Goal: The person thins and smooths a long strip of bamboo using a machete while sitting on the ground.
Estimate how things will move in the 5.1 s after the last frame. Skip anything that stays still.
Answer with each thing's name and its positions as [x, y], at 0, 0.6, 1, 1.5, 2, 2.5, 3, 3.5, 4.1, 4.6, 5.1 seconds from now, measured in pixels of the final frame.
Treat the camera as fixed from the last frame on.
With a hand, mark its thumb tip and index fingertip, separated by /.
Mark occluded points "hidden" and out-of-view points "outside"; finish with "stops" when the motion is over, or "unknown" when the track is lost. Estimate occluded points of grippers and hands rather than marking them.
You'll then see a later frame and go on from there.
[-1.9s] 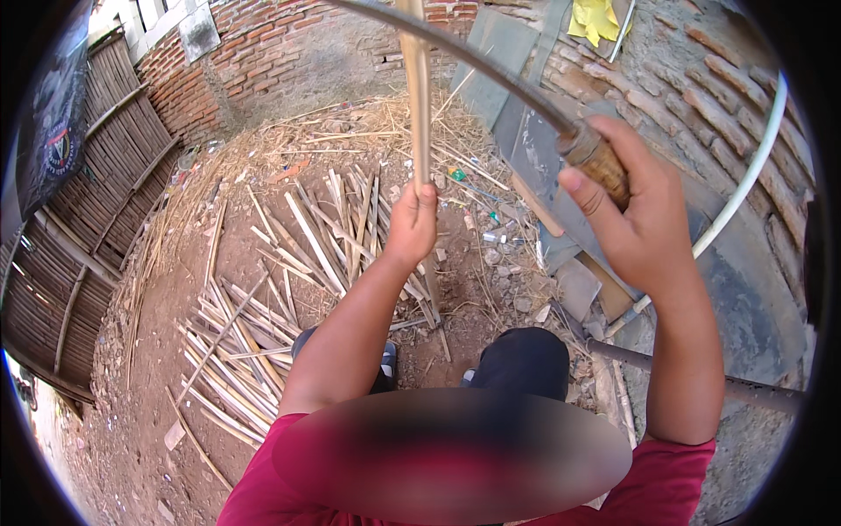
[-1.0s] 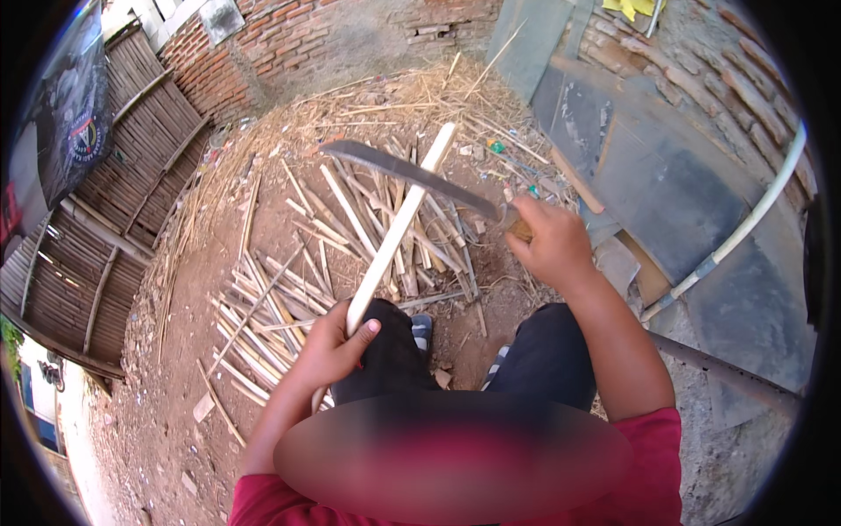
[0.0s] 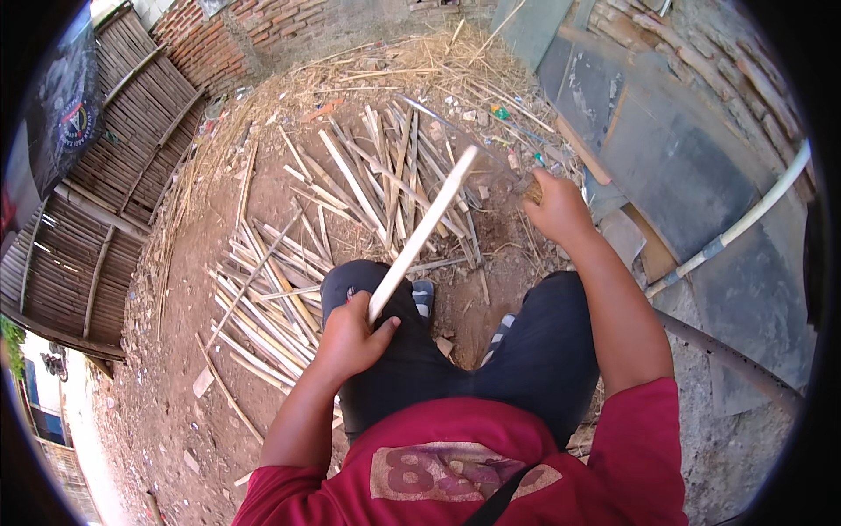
machete with wooden handle: [476, 145] [427, 206] [448, 189] [427, 237] [510, 152] [511, 170] [529, 167] [548, 161] [512, 152] [526, 155] [459, 147]
narrow pale bamboo strip: [407, 256] [391, 274] [384, 301] [380, 295] [261, 227] [179, 99] [342, 174] stops
wide flat bamboo strip: hidden hidden hidden hidden hidden hidden hidden hidden hidden [283, 387] [253, 302]
left hand: [397, 323]/[369, 321] [360, 329]/[356, 353] [354, 352]/[349, 378] [358, 367]/[354, 386] [257, 223]/[279, 230] [219, 79]/[205, 80] [338, 385]/[319, 376] [347, 397]/[318, 400] [335, 412]/[326, 417] [327, 411]/[319, 420] [269, 393]/[257, 389]
right hand: [526, 198]/[537, 188] [508, 229]/[515, 214] [513, 233]/[522, 217] [502, 255]/[506, 241] [523, 223]/[531, 216] [524, 233]/[531, 229] [533, 232]/[542, 230] [540, 207]/[549, 211] [513, 205]/[524, 205] [524, 207]/[533, 209] [479, 215]/[489, 210]

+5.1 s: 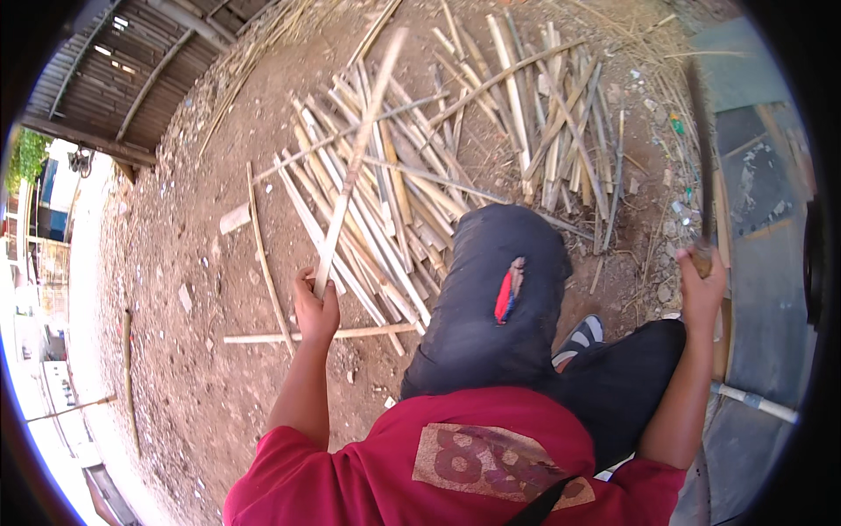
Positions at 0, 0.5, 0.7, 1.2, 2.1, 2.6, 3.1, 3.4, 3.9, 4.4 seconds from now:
machete with wooden handle: [706, 178] [563, 235] [618, 199] [577, 245] [646, 168] [600, 200] [577, 237] [666, 176] [621, 194] [576, 243]
wide flat bamboo strip: [355, 164] [574, 176] [594, 209] [587, 222] [573, 227] [573, 224] [564, 239] stops
left hand: [328, 282]/[313, 271] [443, 302]/[417, 306] [474, 315]/[444, 322] [480, 329]/[450, 337] [465, 324]/[435, 334] [463, 324]/[431, 331] [450, 328]/[418, 337] [448, 330]/[414, 338] stops
right hand: [682, 252]/[688, 252] [635, 271]/[651, 259] [658, 264]/[672, 257] [635, 271]/[644, 260] [656, 245]/[663, 224] [642, 259]/[653, 249] [644, 259]/[650, 242] [668, 248]/[677, 230] [651, 259]/[658, 243] [644, 261]/[652, 244]

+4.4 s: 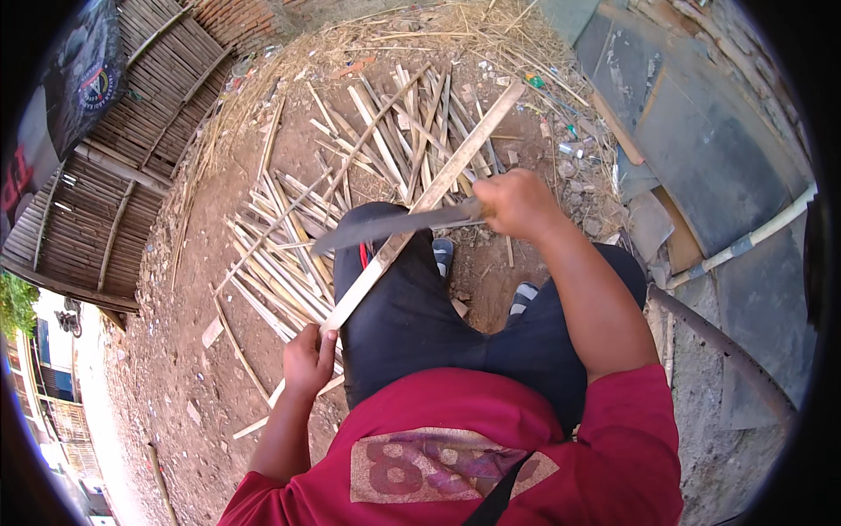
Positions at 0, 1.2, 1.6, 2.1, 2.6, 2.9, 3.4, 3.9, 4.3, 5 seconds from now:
machete with wooden handle: [414, 221] [405, 222] [414, 174] [410, 203] [468, 111] [473, 107] [393, 192] [607, 95] [596, 101] [518, 83]
wide flat bamboo strip: [407, 226] [401, 213] [401, 211] [391, 226] [373, 224] [362, 226] [376, 213] [324, 173] [404, 156] [404, 156]
left hand: [333, 327]/[321, 343] [322, 325]/[319, 347] [325, 320]/[313, 340] [317, 308]/[294, 314] [307, 304]/[289, 311] [299, 308]/[280, 320] [303, 308]/[290, 325] [316, 166]/[321, 187] [334, 251]/[321, 259] [351, 306]/[334, 305]
right hand: [488, 200]/[488, 183] [481, 194]/[489, 183] [493, 185]/[495, 173] [494, 192]/[492, 178] [510, 166]/[515, 158] [511, 162]/[510, 147] [485, 186]/[479, 172] [585, 136]/[591, 138] [577, 146]/[585, 150] [514, 136]/[525, 137]

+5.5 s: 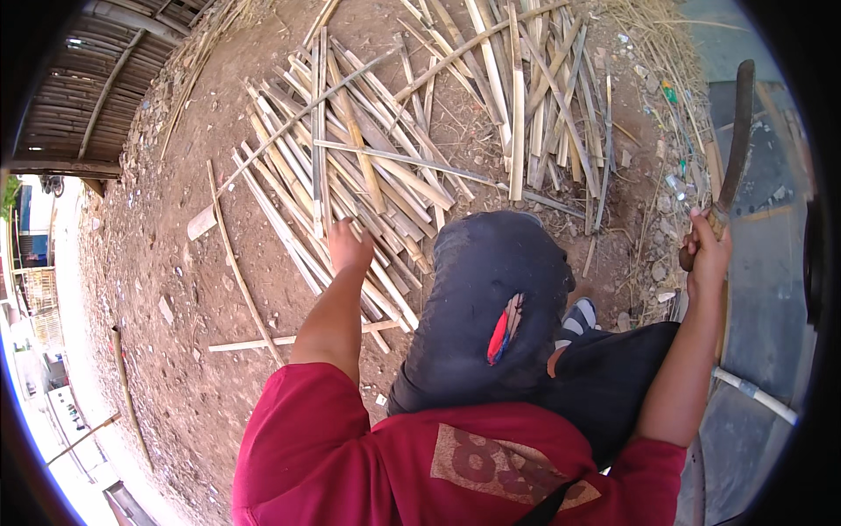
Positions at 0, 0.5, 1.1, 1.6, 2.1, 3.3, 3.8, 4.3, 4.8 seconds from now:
machete with wooden handle: [733, 171] [732, 172] [721, 154] [698, 162] [611, 251] [586, 248] [662, 190] [634, 218] [652, 199]
long bamboo strip with dark patches: [352, 131] [354, 123] [296, 178] [550, 525] [705, 412] [697, 419] [713, 461] [689, 449] [670, 433]
left hand: [365, 233]/[343, 221] [378, 206]/[369, 204] [319, 262]/[324, 246] [363, 366]/[367, 337] [420, 391]/[432, 376] [467, 367]/[428, 362] [459, 405]/[448, 391] [436, 400]/[424, 396] [437, 392]/[411, 376]
right hand: [696, 208]/[701, 214] [694, 206]/[699, 216] [682, 206]/[689, 212] [677, 236]/[684, 231] [659, 295]/[671, 285] [653, 271]/[663, 267] [671, 265]/[679, 257] [662, 280]/[668, 268] [655, 283]/[659, 261]

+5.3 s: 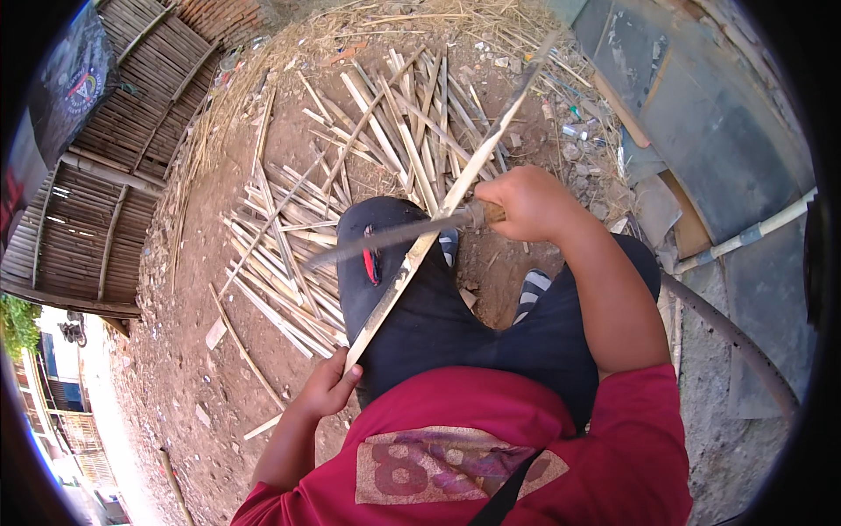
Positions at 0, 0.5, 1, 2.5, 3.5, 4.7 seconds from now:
machete with wooden handle: [414, 230] [416, 212] [465, 143] [506, 128] [452, 195] [467, 150]
long bamboo strip with dark patches: [419, 250] [416, 250] [417, 244] [440, 243] [426, 248] [412, 250]
right hand: [498, 212]/[494, 192] [504, 214]/[496, 186] [515, 185]/[518, 163] [566, 174]/[567, 159] [527, 203]/[529, 183] [524, 197]/[524, 176]

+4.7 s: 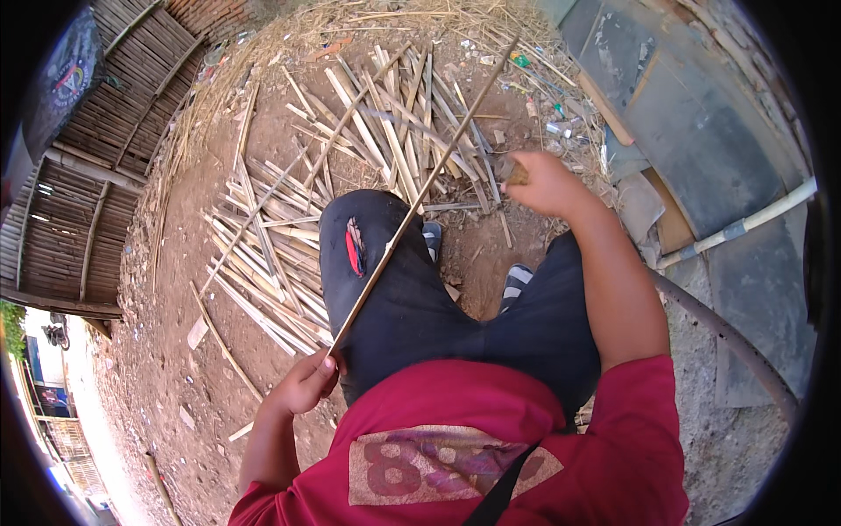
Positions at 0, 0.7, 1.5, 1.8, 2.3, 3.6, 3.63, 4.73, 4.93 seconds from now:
machete with wooden handle: [447, 142] [445, 150] [420, 200] [446, 146] [418, 186] [417, 208] [418, 221] [471, 113] [417, 222]
long bamboo strip with dark patches: [393, 243] [403, 251] [411, 259] [409, 257] [411, 264] [404, 269] [404, 272] [390, 269] [396, 279]
left hand: [331, 356]/[343, 374] [345, 362]/[334, 361] [346, 368]/[346, 378] [348, 361]/[339, 375] [350, 364]/[340, 375] [342, 365]/[334, 373] stops
right hand: [504, 188]/[504, 167] [498, 219]/[496, 202] [492, 218]/[494, 194] [509, 183]/[511, 166] [493, 207]/[497, 190] [500, 212]/[499, 189] [499, 214]/[500, 194] [520, 173]/[524, 158] [499, 208]/[495, 190]

